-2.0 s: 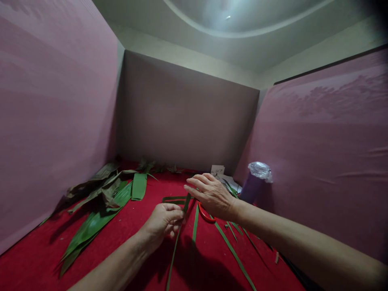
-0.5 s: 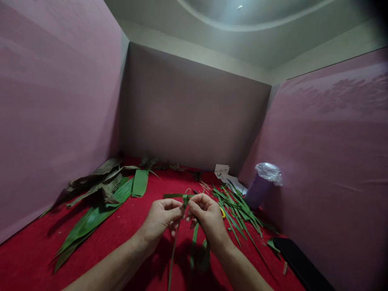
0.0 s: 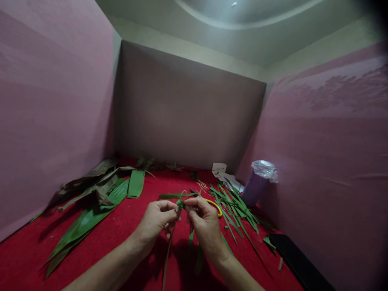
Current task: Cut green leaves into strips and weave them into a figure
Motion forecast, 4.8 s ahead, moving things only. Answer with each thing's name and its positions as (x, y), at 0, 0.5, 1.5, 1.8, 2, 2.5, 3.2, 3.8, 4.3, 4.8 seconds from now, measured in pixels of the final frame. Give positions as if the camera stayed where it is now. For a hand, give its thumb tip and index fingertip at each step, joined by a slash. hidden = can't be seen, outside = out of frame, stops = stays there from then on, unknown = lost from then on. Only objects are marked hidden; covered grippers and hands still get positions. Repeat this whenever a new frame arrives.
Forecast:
left hand: (183, 210)/(180, 215) (183, 212)/(179, 216) (186, 215)/(182, 220) (186, 214)/(181, 218) (185, 212)/(181, 217) (183, 214)/(179, 219) (184, 218)/(179, 223) (184, 219)/(180, 221) (184, 217)/(180, 220) (187, 220)/(181, 224)

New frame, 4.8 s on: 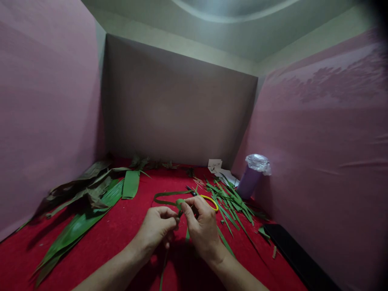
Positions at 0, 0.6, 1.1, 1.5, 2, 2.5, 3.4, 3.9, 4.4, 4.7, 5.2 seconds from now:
partly woven green leaf figure with trailing strips: (180, 207) (181, 204) (181, 208) (181, 206) (185, 206) (182, 204) (174, 198) (175, 201) (177, 203) (179, 205) (179, 205)
left hand: (182, 218)/(177, 222) (183, 216)/(177, 221) (182, 216)/(176, 220) (183, 217)/(177, 221) (182, 218)/(180, 223) (179, 216)/(178, 221) (175, 205)/(172, 212) (175, 205)/(172, 211) (177, 206)/(173, 213) (180, 209)/(178, 216) (180, 209)/(176, 216)
right hand: (184, 204)/(182, 210) (188, 199)/(186, 202) (187, 198)/(193, 217) (189, 200)/(188, 210) (191, 200)/(191, 213) (186, 201)/(182, 203) (182, 203)/(179, 208) (177, 210)/(177, 219) (179, 215)/(181, 225) (179, 211)/(179, 212) (181, 212)/(182, 219)

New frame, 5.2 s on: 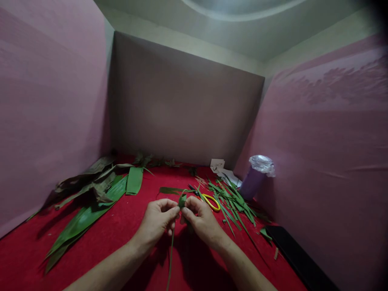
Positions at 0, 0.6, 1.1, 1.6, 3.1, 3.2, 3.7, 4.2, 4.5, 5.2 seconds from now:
partly woven green leaf figure with trailing strips: (182, 202) (183, 201) (182, 207) (184, 204) (193, 217) (193, 217) (194, 213) (187, 203) (183, 202) (181, 204)
left hand: (183, 206)/(179, 213) (183, 208)/(179, 211) (184, 209)/(180, 211) (185, 209)/(182, 213) (187, 224)/(192, 229) (188, 225)/(192, 228) (184, 223)/(197, 216) (178, 207)/(185, 201) (178, 207)/(182, 200) (177, 205)/(178, 200)
right hand: (183, 209)/(184, 215) (184, 210)/(188, 216) (184, 223)/(189, 225) (183, 210)/(186, 211) (194, 211)/(195, 208) (194, 212)/(194, 209) (193, 206)/(195, 206) (192, 198)/(188, 207) (182, 206)/(184, 213) (179, 211)/(185, 218)

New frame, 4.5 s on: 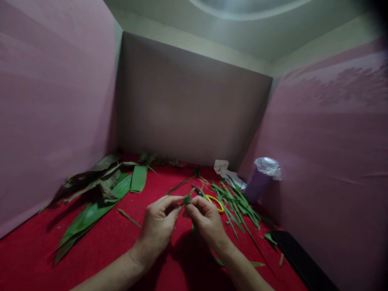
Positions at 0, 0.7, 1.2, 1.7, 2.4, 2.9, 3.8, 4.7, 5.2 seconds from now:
left hand: (182, 206)/(186, 199) (181, 205)/(182, 200) (183, 206)/(182, 205) (184, 207)/(184, 204) (187, 206)/(183, 209) (187, 207)/(184, 210) (189, 208)/(185, 212) (187, 205)/(183, 211) (190, 208)/(185, 213)

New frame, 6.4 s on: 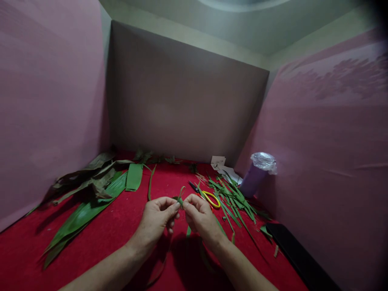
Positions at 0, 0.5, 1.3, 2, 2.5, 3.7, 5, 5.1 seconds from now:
partly woven green leaf figure with trailing strips: (180, 201) (180, 201) (180, 194) (184, 206) (181, 208) (190, 216) (188, 213) (188, 211)
left hand: (183, 202)/(179, 210) (185, 205)/(179, 210) (181, 196)/(178, 206) (180, 209)/(178, 217) (183, 208)/(180, 216) (184, 216)/(190, 223) stops
right hand: (182, 202)/(187, 208) (181, 200)/(186, 208) (195, 189)/(189, 201) (195, 206)/(190, 204) (199, 206)/(190, 210) (213, 227)/(220, 217) (200, 214)/(199, 228) (200, 211)/(197, 224)

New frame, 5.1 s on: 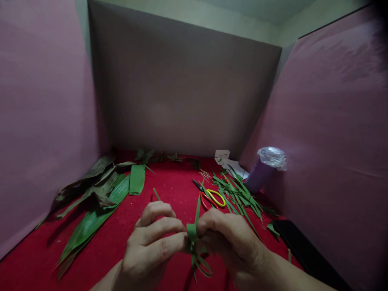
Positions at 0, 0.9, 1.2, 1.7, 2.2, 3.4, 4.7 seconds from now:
partly woven green leaf figure with trailing strips: (192, 234) (193, 234) (191, 230) (189, 220) (191, 222) (193, 213) (191, 214)
left hand: (186, 245)/(193, 245) (186, 238)/(193, 239) (183, 233)/(191, 235) (182, 227)/(188, 229) (184, 228)/(190, 234) (184, 221)/(187, 229) (186, 223)/(187, 230)
right hand: (204, 235)/(202, 252) (194, 241)/(193, 238) (194, 241)/(196, 233) (194, 229)/(198, 228) (196, 218)/(186, 226) (202, 217)/(199, 210) (201, 225)/(200, 208)

